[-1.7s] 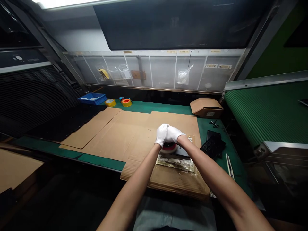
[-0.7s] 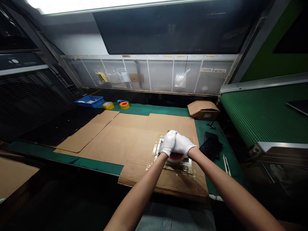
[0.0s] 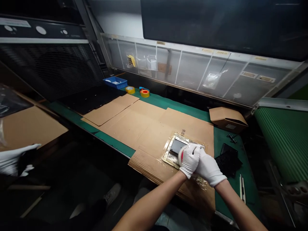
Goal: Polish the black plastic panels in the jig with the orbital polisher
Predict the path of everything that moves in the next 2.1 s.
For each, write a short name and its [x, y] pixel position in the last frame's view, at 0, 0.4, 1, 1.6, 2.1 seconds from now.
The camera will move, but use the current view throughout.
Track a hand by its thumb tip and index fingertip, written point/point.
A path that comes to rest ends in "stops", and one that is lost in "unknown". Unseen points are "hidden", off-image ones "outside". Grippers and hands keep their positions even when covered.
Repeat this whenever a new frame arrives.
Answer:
orbital polisher with red and white pad: [189, 157] [182, 157] [182, 156] [182, 157] [172, 149]
left hand: [197, 146]/[203, 147] [190, 146]/[195, 146] [190, 147]/[195, 146] [191, 149]/[195, 149] [176, 139]/[181, 139]

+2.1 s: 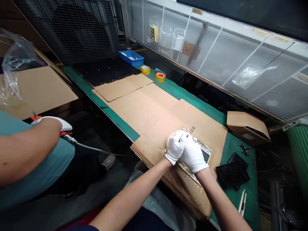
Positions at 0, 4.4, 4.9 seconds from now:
orbital polisher with red and white pad: [179, 145] [214, 140] [215, 141]
black plastic panel: [203, 155] [180, 168] [172, 146]
left hand: [187, 136]/[192, 137] [181, 144]/[198, 154] [166, 128]/[185, 137]
right hand: [182, 146]/[182, 137] [223, 153]/[217, 142] unknown

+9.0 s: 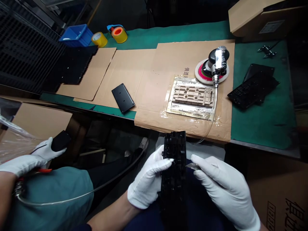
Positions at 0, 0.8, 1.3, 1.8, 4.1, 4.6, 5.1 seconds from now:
orbital polisher with red and white pad: [214, 67] [214, 67] [214, 67] [214, 67] [183, 98] [191, 96] [200, 94]
black plastic panel: [174, 180] [181, 131] [155, 71] [170, 92] hidden [195, 66] [195, 66]
white utility knife: [200, 168] [247, 120] [244, 119] stops
left hand: [175, 160]/[178, 150] [171, 122]/[170, 110] [157, 100]/[152, 92] [177, 91]/[179, 81] [183, 66]/[189, 66] unknown
right hand: [199, 174]/[193, 158] [248, 118]/[247, 114] [177, 105]/[174, 79] [185, 108]/[182, 85] unknown

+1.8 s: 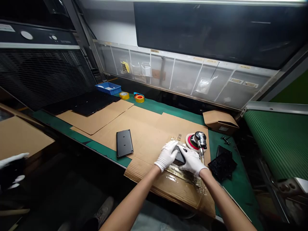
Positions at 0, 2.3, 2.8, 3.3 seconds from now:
orbital polisher with red and white pad: [197, 141] [181, 159] [187, 160] [193, 160]
black plastic panel: [180, 156] hidden [200, 154] [200, 154]
left hand: [177, 152]/[179, 145] [184, 137]/[187, 138] unknown

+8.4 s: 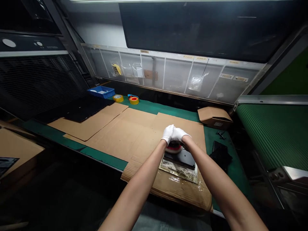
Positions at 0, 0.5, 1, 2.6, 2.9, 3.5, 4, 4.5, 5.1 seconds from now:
orbital polisher with red and white pad: hidden hidden [172, 163] [177, 153] [181, 152] [166, 158] [170, 149] [183, 149] [188, 162]

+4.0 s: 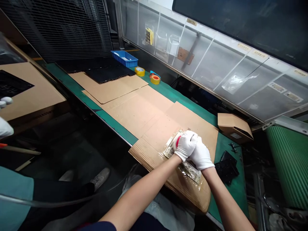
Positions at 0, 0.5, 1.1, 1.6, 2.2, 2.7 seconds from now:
orbital polisher with red and white pad: [182, 143] [196, 148] [197, 162] [181, 151] [189, 151] [185, 154]
left hand: [194, 138]/[197, 142] [211, 146]/[213, 149] [217, 158]/[218, 160] [189, 137]/[192, 141] [194, 138]/[197, 141] [190, 139]/[193, 142]
right hand: [188, 149]/[190, 142] [203, 155]/[206, 151] [205, 167]/[207, 160] [183, 148]/[183, 139] [192, 145]/[191, 139] [184, 147]/[184, 140]

